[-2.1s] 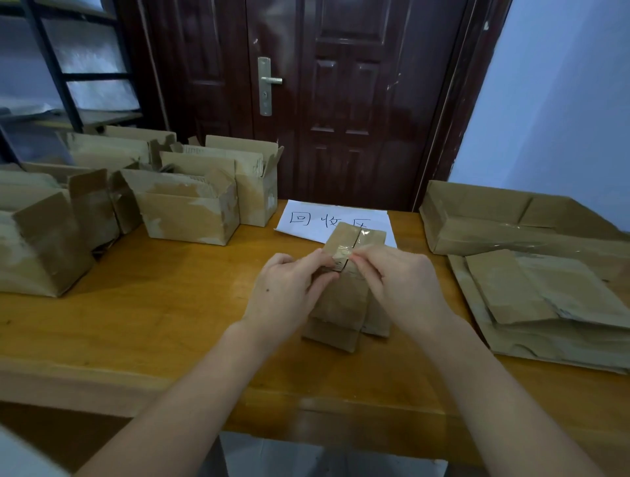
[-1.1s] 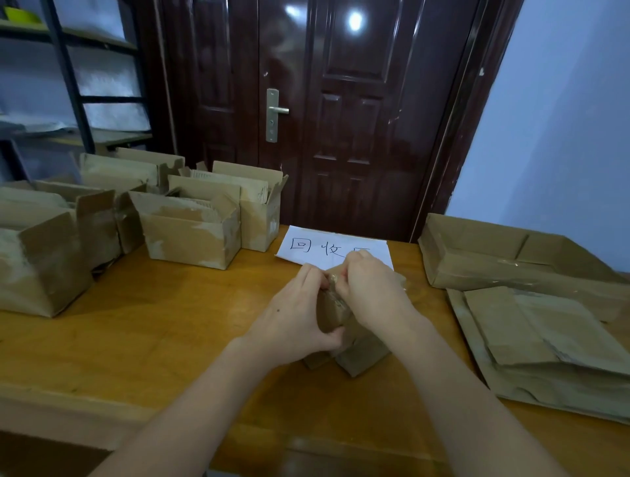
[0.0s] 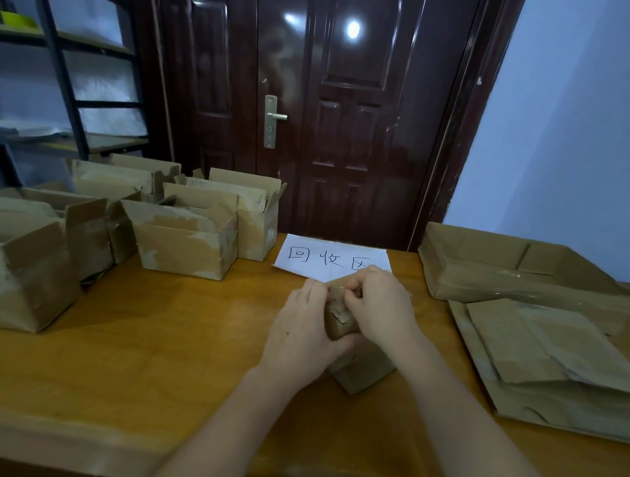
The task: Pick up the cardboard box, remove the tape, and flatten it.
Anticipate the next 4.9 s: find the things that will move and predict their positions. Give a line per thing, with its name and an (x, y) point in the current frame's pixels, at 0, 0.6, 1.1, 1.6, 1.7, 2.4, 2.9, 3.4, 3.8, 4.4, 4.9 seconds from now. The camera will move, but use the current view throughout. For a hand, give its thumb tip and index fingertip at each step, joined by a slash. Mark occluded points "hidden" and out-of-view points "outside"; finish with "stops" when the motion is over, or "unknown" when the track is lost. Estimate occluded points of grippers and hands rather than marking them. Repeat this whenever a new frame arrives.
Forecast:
small brown cardboard box: (352, 334) (357, 331) (351, 326) (354, 324) (353, 323) (360, 317) stops
strip of clear packing tape: (343, 297) (352, 290) (374, 279) (377, 281) (377, 281) (398, 274) (394, 281) (408, 292) (406, 292) (407, 297) (407, 301)
left hand: (365, 337)/(338, 298) (358, 328)/(337, 266) (350, 323)/(338, 278) (358, 325)/(342, 270) (363, 324)/(347, 274) (378, 324)/(355, 266) (377, 328)/(356, 269) stops
right hand: (350, 282)/(348, 287) (350, 282)/(350, 284) (363, 271)/(364, 257) (375, 274)/(374, 282) (371, 274)/(367, 276) (401, 270)/(395, 266) (394, 276)/(393, 275) (416, 282)/(416, 264) (406, 290)/(397, 299) (403, 299)/(403, 302) (404, 305)/(408, 299)

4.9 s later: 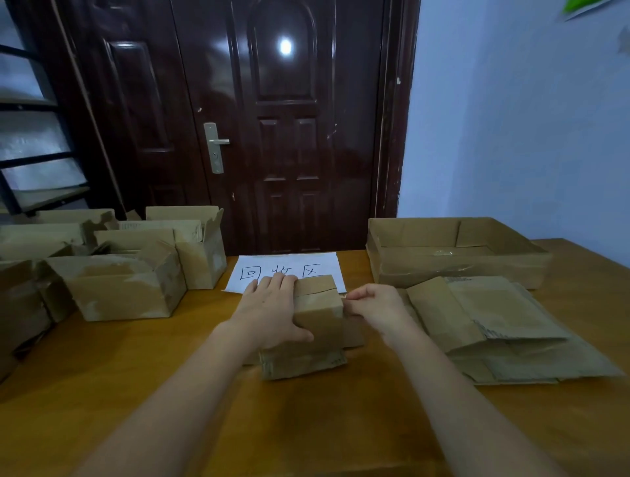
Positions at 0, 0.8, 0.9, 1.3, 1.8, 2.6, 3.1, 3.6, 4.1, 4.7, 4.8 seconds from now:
small brown cardboard box: (302, 325) (300, 327) (301, 327) (298, 328) (300, 328) (300, 328) (302, 326) (290, 335) (289, 336) (287, 330) (288, 329)
strip of clear packing tape: (345, 298) (347, 307) (348, 309) (352, 293) (392, 241) hidden hidden hidden hidden hidden hidden
left hand: (316, 333)/(299, 277) (315, 336)/(297, 279) (315, 336)/(297, 280) (313, 336)/(296, 280) (315, 335)/(298, 277) (316, 334)/(297, 278) (317, 334)/(296, 276) (293, 325)/(284, 282) (260, 357)/(281, 327) (278, 313)/(276, 275) (283, 313)/(267, 266)
right hand: (342, 303)/(345, 296) (345, 312)/(344, 307) (349, 314)/(351, 308) (355, 289)/(362, 284) (399, 243)/(397, 244) (408, 260)/(405, 262) (320, 275)/(320, 254) (295, 320)/(297, 279) (319, 337)/(298, 318) (315, 350)/(299, 326) (316, 350)/(300, 326)

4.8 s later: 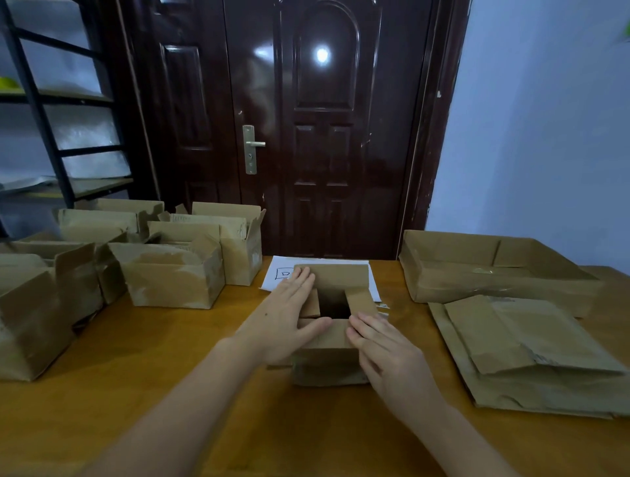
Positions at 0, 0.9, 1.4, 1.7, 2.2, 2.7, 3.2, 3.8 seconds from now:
small brown cardboard box: (332, 332) (330, 337) (325, 332) (327, 331) (331, 332) (333, 331) (332, 329) (368, 339)
left hand: (329, 316)/(312, 269) (332, 320)/(336, 291) (285, 303)/(290, 292) (294, 298)/(295, 289) (325, 309)/(305, 275) (324, 308)/(305, 275) (324, 320)/(300, 270) (399, 376)/(398, 322)
right hand: (358, 356)/(345, 331) (322, 348)/(339, 277) (324, 349)/(338, 278) (324, 347)/(337, 279) (322, 350)/(325, 295) (362, 326)/(369, 282) (365, 321)/(379, 286) (387, 306)/(390, 276)

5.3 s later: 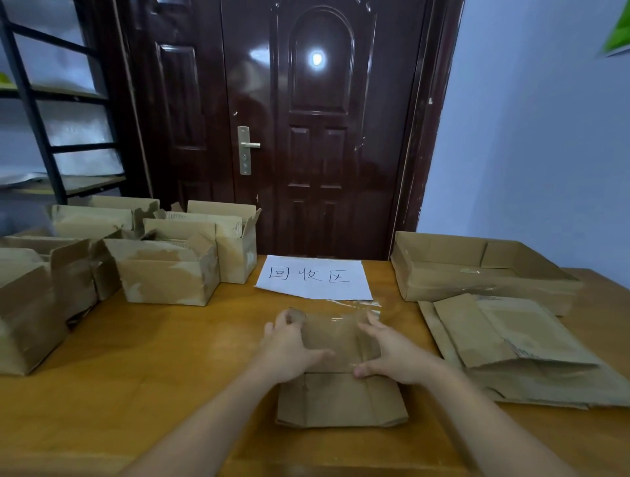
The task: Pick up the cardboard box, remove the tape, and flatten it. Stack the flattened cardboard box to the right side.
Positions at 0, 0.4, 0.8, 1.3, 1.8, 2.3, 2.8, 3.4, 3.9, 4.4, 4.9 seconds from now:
small brown cardboard box: (338, 372) (342, 371) (326, 368) (319, 354) (371, 311) (518, 311) (532, 341) (522, 343) (513, 329) stops
cardboard box with pale torn patches: (164, 265) (164, 265) (164, 265) (164, 265) (164, 265) (164, 265) (164, 265) (164, 265) (164, 265) (164, 265) (192, 284)
left hand: (336, 349)/(301, 319) (352, 368)/(306, 332) (316, 378)/(287, 329) (288, 342)/(285, 325) (347, 324)/(321, 283) (487, 325)/(446, 287) (511, 356)/(462, 317) (496, 353)/(466, 318) (298, 299)/(285, 267) (175, 269)/(163, 232) (166, 269)/(155, 236)
right hand: (348, 372)/(355, 316) (351, 366)/(356, 328) (353, 366)/(365, 362) (353, 355)/(367, 333) (392, 316)/(407, 286) (534, 324)/(540, 296) (527, 339)/(542, 338) (509, 339)/(517, 326) (353, 292)/(349, 262) (186, 258)/(189, 227) (191, 265)/(182, 252)

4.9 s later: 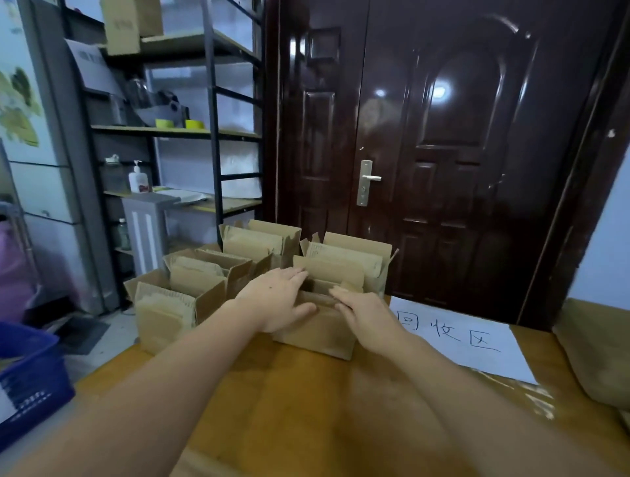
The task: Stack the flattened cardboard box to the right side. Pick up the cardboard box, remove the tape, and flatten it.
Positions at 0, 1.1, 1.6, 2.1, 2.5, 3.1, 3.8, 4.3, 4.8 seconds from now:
cardboard box with pale torn patches: (317, 313) (491, 385) (491, 388) (493, 390) (493, 388) (494, 392) (502, 391) (501, 396) (513, 396)
left hand: (316, 303)/(307, 267) (522, 401)/(507, 365) (517, 420)/(493, 354) (493, 376)/(474, 336) (470, 377)/(440, 349) (508, 385)/(455, 331) (511, 384)/(452, 323) (512, 385)/(459, 325) (437, 370)/(402, 330)
right hand: (338, 303)/(329, 287) (575, 397)/(550, 385) (539, 419)/(522, 373) (541, 421)/(524, 377) (542, 424)/(520, 387) (530, 402)/(513, 371) (563, 426)/(563, 353) (553, 420)/(552, 356) outside

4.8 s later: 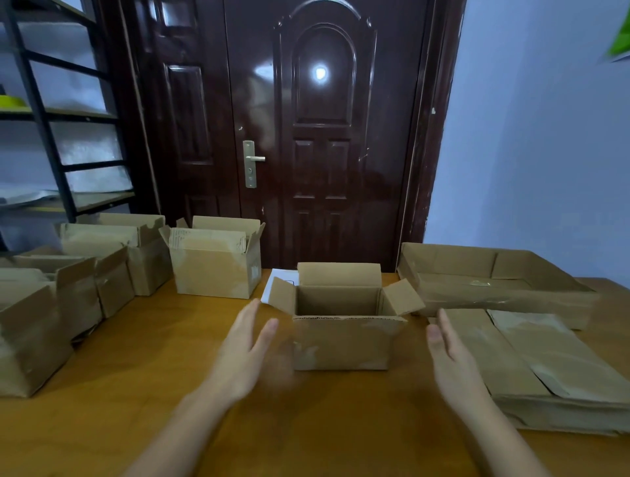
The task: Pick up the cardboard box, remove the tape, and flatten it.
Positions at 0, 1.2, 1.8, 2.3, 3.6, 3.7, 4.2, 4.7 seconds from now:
cardboard box with pale torn patches: (342, 325) (338, 301) (336, 349) (342, 369) (342, 372) stops
left hand: (276, 319)/(259, 294) (318, 348)/(278, 269) (309, 336)/(281, 287) (317, 374)/(315, 331) (350, 405)/(336, 358) (349, 403)/(335, 357) (351, 422)/(336, 359) (350, 414)/(336, 356)
right hand: (428, 325)/(440, 306) (368, 330)/(393, 274) (373, 311)/(378, 282) (373, 331)/(371, 301) (367, 400)/(359, 359) (365, 410)/(360, 360) (371, 421)/(361, 357) (361, 419)/(351, 398)

